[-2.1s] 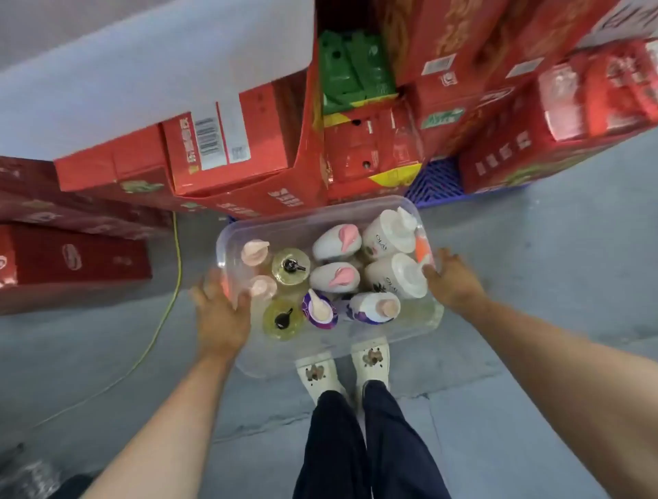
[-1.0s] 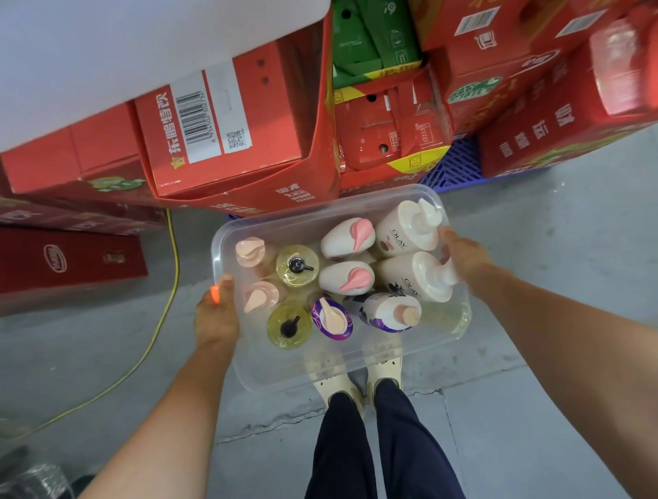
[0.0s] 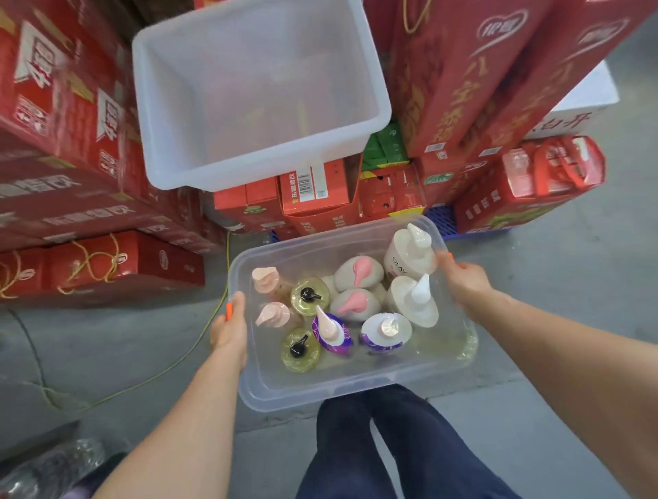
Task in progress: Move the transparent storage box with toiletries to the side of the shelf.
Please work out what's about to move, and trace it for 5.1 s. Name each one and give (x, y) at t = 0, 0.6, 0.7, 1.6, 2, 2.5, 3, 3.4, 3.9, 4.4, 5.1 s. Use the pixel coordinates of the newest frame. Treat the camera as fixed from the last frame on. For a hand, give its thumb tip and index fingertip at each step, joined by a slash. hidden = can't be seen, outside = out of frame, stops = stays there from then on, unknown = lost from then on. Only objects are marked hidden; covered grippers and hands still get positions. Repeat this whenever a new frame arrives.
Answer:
clear storage box of assorted toiletries: (350, 312) (253, 348) (212, 357) outside outside outside outside outside outside outside outside
left hand: (236, 290)/(230, 312) (53, 390)/(101, 412) (0, 415)/(60, 427) outside outside outside outside outside outside outside outside
right hand: (439, 246)/(442, 279) (315, 235)/(351, 263) (264, 243)/(302, 274) outside outside outside outside outside outside outside outside

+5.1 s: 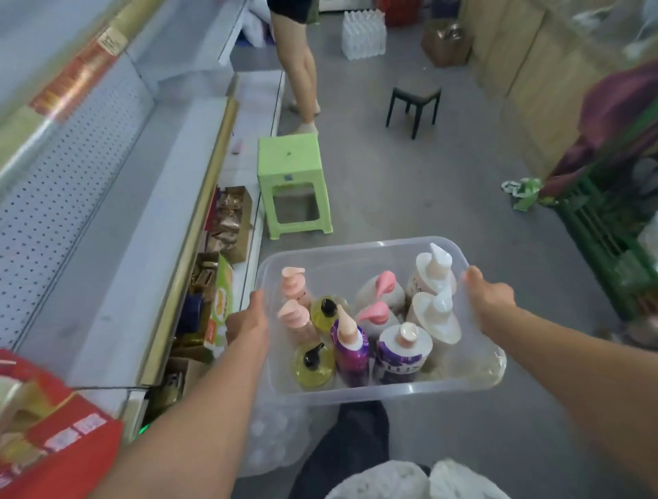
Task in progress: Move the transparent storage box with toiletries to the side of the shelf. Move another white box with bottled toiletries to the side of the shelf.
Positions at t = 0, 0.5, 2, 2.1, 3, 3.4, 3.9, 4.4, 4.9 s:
clear storage box of assorted toiletries: (377, 323) (343, 185) (273, 121) (270, 111) (274, 117) (275, 121) (277, 118) (277, 118) hidden
left hand: (256, 291)/(251, 315) (250, 177)/(255, 205) unknown
right hand: (473, 268)/(479, 291) (394, 129)/(406, 151) (255, 79)/(268, 84) (254, 82)/(266, 89) (259, 89)/(270, 95) (265, 87)/(266, 90) (255, 77)/(256, 84) (250, 77)/(248, 97) (242, 200)/(211, 212)

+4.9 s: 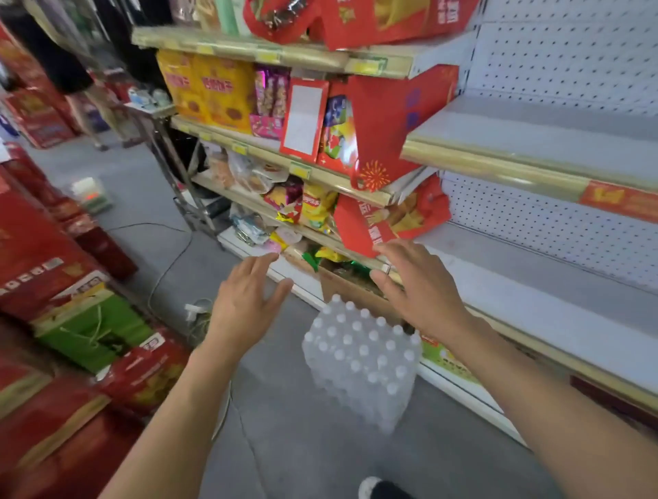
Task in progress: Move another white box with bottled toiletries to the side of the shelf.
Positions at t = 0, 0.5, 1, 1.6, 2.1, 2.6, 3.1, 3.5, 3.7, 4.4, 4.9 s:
left hand: (290, 279)/(274, 260) (178, 195)/(164, 185) (144, 166)/(131, 161) (96, 141)/(86, 139) (72, 122)/(62, 122) (51, 120)/(40, 120) (27, 115)/(21, 117) (31, 114)/(27, 118) (31, 112)/(27, 116) (34, 136)/(35, 144) (57, 169)/(61, 175)
right hand: (375, 271)/(376, 251) (223, 186)/(224, 172) (168, 157)/(170, 150) (115, 131)/(117, 128) (94, 116)/(97, 115) (72, 115)/(72, 111) (56, 111)/(59, 109) (54, 104)/(55, 103) (47, 101)/(47, 101) (36, 119)/(35, 121) (52, 155)/(50, 158)

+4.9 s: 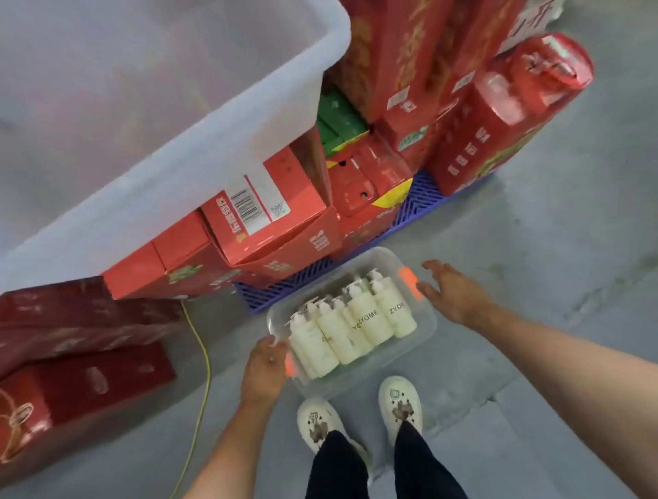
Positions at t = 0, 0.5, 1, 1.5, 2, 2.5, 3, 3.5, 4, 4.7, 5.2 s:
clear storage box of white pump bottles: (352, 322) (352, 322) (355, 321) (360, 341) (371, 401) outside outside outside outside outside hidden
white ZYOME pump bottle: (369, 315) (369, 315) (370, 316) (375, 338) (398, 405) outside outside outside hidden hidden hidden
white ZYOME pump bottle: (314, 347) (314, 347) (313, 346) (309, 365) (287, 449) outside outside hidden hidden hidden hidden
left hand: (283, 340)/(276, 341) (280, 344)/(259, 345) (278, 341)/(289, 356) (271, 348)/(270, 367) (226, 421)/(228, 436) outside outside unknown
right hand: (420, 284)/(426, 267) (402, 268)/(417, 261) (398, 265)/(404, 280) (412, 285)/(420, 303) (464, 317)/(469, 348) (434, 358)/(471, 409) outside/(114, 453) outside outside unknown

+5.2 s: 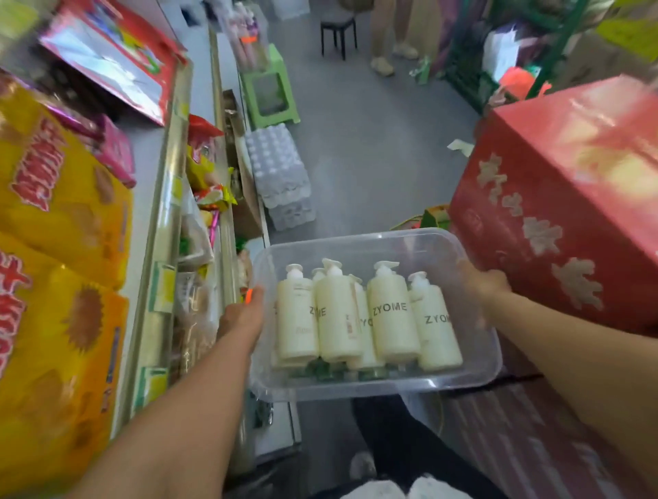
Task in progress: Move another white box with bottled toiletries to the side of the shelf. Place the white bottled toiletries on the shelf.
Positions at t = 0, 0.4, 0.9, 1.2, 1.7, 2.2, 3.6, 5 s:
clear storage box of white pump bottles: (374, 316) (332, 190) (295, 119) (278, 89) (267, 68) (254, 61) (247, 72) (239, 36)
white ZYOME pump bottle: (393, 316) (351, 205) (314, 138) (297, 109) (281, 89) (266, 82) (254, 96) (244, 73)
white ZYOME pump bottle: (297, 317) (279, 214) (260, 153) (251, 130) (252, 121) (257, 116) (260, 123) (249, 95)
left hand: (257, 285)/(245, 311) (248, 186)/(236, 214) (235, 137)/(228, 163) (226, 116)/(227, 147) (225, 121)/(227, 144) (230, 118)/(246, 142) (251, 130)/(257, 135) (241, 90)/(244, 101)
right hand: (456, 257)/(474, 281) (401, 163)/(418, 189) (352, 105)/(364, 125) (327, 79)/(338, 96) (285, 60)/(299, 73) (255, 63)/(268, 72) (237, 90)/(243, 91) (243, 77)/(243, 86)

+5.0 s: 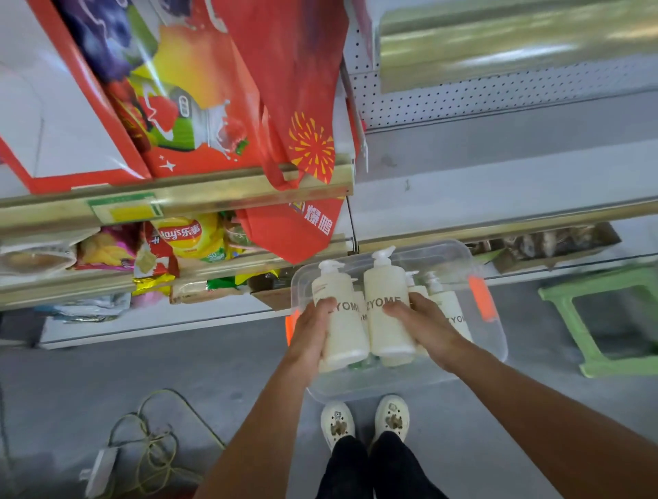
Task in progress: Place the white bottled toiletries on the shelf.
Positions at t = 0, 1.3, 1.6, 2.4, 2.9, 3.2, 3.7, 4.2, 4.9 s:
white ZYOME pump bottle: (390, 309) outside outside outside outside outside outside outside outside
white ZYOME pump bottle: (339, 317) (455, 45) outside outside outside outside outside outside outside
left hand: (336, 302)/(338, 304) outside/(468, 7) outside outside outside outside outside outside outside
right hand: (382, 306)/(387, 300) outside outside outside outside outside outside outside outside

